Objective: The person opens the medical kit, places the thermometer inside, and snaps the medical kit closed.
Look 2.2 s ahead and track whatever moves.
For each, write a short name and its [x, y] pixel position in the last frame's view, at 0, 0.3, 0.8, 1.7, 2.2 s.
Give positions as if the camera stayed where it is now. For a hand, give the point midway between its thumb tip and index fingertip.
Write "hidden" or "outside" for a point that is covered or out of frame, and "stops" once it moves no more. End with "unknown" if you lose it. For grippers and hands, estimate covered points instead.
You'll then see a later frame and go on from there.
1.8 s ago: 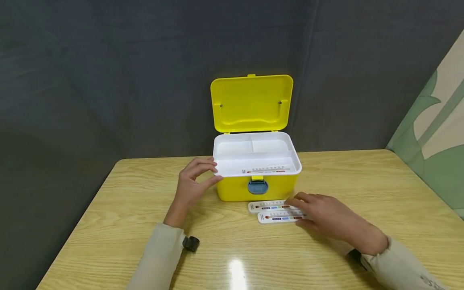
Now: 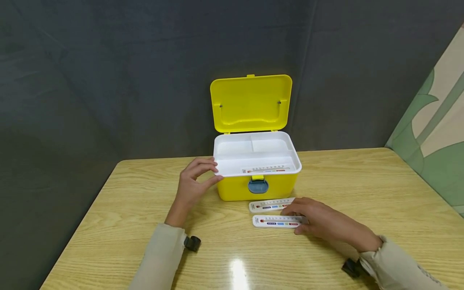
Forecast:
right hand: [293, 224] [292, 223] [292, 222] [292, 220] [294, 213]

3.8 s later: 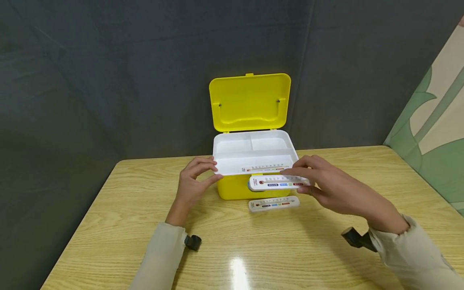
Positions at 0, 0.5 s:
white cased thermometer: [280, 183] [275, 173]
right hand: [296, 183] [291, 174]

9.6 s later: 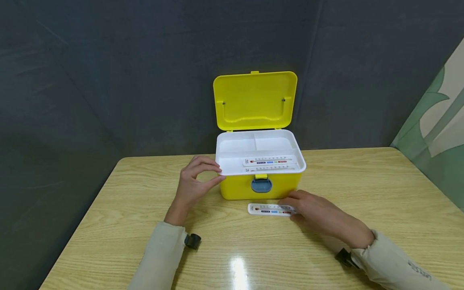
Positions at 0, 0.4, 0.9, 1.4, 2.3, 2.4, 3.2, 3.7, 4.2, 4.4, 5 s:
white cased thermometer: [274, 209] [273, 211] [272, 211] [270, 213] [270, 211] [270, 211] [272, 210] [271, 208] [274, 203] [275, 203] [277, 198]
right hand: [290, 212] [287, 212] [287, 214] [285, 215] [286, 213] [287, 213] [290, 210] [289, 208] [292, 204] [292, 203] [294, 199]

